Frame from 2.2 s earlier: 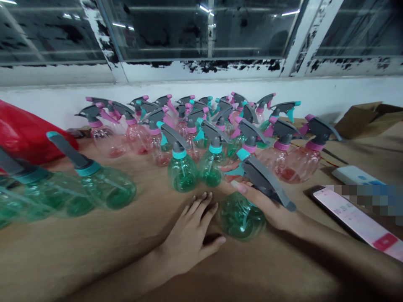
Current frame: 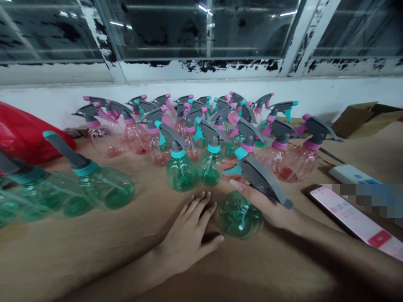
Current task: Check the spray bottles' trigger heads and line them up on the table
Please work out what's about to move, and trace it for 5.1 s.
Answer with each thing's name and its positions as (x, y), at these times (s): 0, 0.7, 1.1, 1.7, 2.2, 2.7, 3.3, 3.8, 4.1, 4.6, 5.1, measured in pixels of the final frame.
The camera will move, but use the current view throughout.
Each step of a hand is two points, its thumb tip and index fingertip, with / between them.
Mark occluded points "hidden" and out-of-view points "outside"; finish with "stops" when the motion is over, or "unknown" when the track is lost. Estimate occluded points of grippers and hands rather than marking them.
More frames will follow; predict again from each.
green spray bottle with grey and teal trigger: (244, 204) (245, 204) (245, 204) (245, 205) (247, 204) (247, 204) (248, 204) (252, 210) (250, 213) (187, 250) (111, 230)
left hand: (223, 239)/(216, 205) (223, 239)/(216, 205) (222, 239)/(216, 205) (222, 239)/(216, 205) (222, 239)/(217, 205) (222, 239)/(216, 205) (221, 239)/(216, 205) (222, 237)/(216, 205) (222, 239)/(218, 205) (202, 255)/(187, 204) (146, 226)/(129, 201)
right hand: (231, 183)/(221, 167) (233, 188)/(218, 170) (233, 185)/(221, 176) (232, 183)/(229, 175) (231, 183)/(223, 173) (232, 183)/(223, 169) (231, 184)/(226, 173) (235, 182)/(232, 183) (231, 185)/(228, 172) (169, 209)/(171, 180) (100, 232)/(111, 156)

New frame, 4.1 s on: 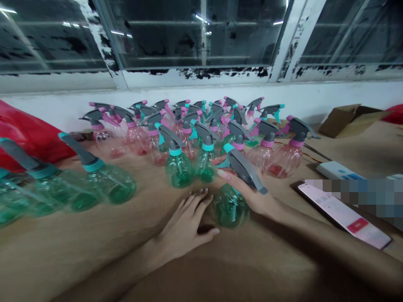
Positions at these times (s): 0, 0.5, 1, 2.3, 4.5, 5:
green spray bottle with grey and teal trigger: (233, 196) (186, 215) (132, 207) (143, 176) (145, 170) (145, 170)
green spray bottle with grey and teal trigger: (178, 164) (178, 164) (178, 164) (175, 168) (197, 196) (199, 199)
left hand: (216, 230)/(212, 200) (197, 242)/(184, 196) (146, 218)/(131, 195) (146, 192)/(127, 169) unknown
right hand: (220, 176)/(218, 166) (166, 195)/(168, 172) (109, 215)/(118, 152) (165, 141)/(169, 128) (191, 174)/(189, 164) (192, 176)/(190, 167)

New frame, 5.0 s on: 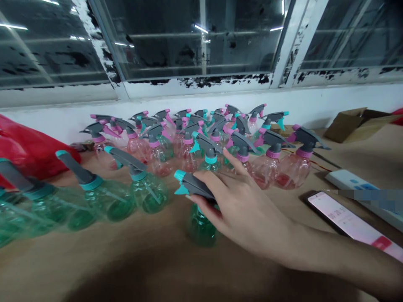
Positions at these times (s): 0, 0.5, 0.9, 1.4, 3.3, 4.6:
green spray bottle with grey and teal trigger: (203, 217) (216, 210) (217, 211) (221, 210) (252, 224) (253, 226)
right hand: (196, 196)/(194, 185) (212, 186)/(208, 171) (209, 188)/(212, 173) (251, 226)/(226, 178) (240, 202)/(232, 205) (239, 207)/(229, 192)

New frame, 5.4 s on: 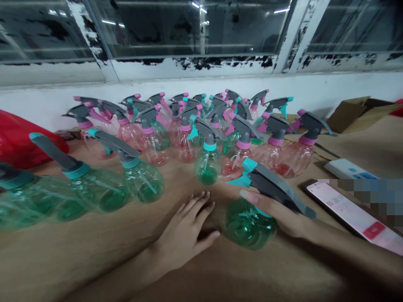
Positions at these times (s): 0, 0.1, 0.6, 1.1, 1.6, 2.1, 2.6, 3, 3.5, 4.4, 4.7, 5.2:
right hand: (239, 195)/(227, 182) (240, 195)/(227, 181) (242, 195)/(231, 185) (239, 193)/(226, 176) (239, 192)/(227, 177) (240, 192)/(228, 177) (240, 193)/(228, 177) (245, 186)/(244, 202) (240, 191)/(227, 178) (240, 192)/(228, 176) (241, 192)/(229, 176) (245, 187)/(241, 197)

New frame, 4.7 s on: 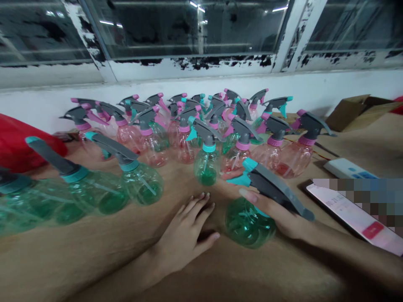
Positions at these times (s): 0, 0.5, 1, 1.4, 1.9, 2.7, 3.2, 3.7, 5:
green spray bottle with grey and teal trigger: (254, 215) (256, 217) (255, 215) (254, 215) (254, 215) (255, 213) (253, 210) (251, 209) (175, 171)
left hand: (217, 235)/(214, 206) (217, 236)/(214, 206) (216, 235)/(213, 207) (217, 235)/(214, 206) (217, 235)/(214, 206) (217, 234)/(214, 206) (218, 234)/(214, 206) (219, 236)/(213, 210) (183, 235)/(187, 211)
right hand: (240, 194)/(228, 177) (244, 190)/(240, 199) (240, 194)/(227, 178) (240, 194)/(227, 177) (240, 194)/(227, 177) (242, 186)/(235, 191) unknown

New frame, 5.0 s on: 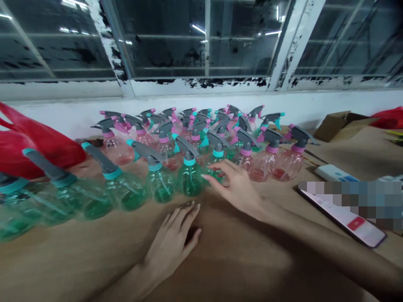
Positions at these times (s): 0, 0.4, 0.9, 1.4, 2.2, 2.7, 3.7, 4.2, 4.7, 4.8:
green spray bottle with grey and teal trigger: (217, 165) (217, 165) (216, 167) (235, 210) (254, 213) (257, 201) stops
left hand: (197, 226)/(200, 206) (208, 215)/(211, 192) (208, 215)/(210, 191) (235, 237)/(220, 194) (249, 245)/(244, 197) (234, 237)/(229, 196) (235, 236)/(227, 201) stops
right hand: (206, 177)/(208, 169) (225, 164)/(228, 155) (214, 168)/(221, 159) (242, 222)/(244, 198) (255, 200)/(239, 186) (247, 188)/(239, 177) (245, 188)/(236, 175) (247, 186)/(248, 187) (246, 189)/(236, 175) (246, 189)/(236, 174)

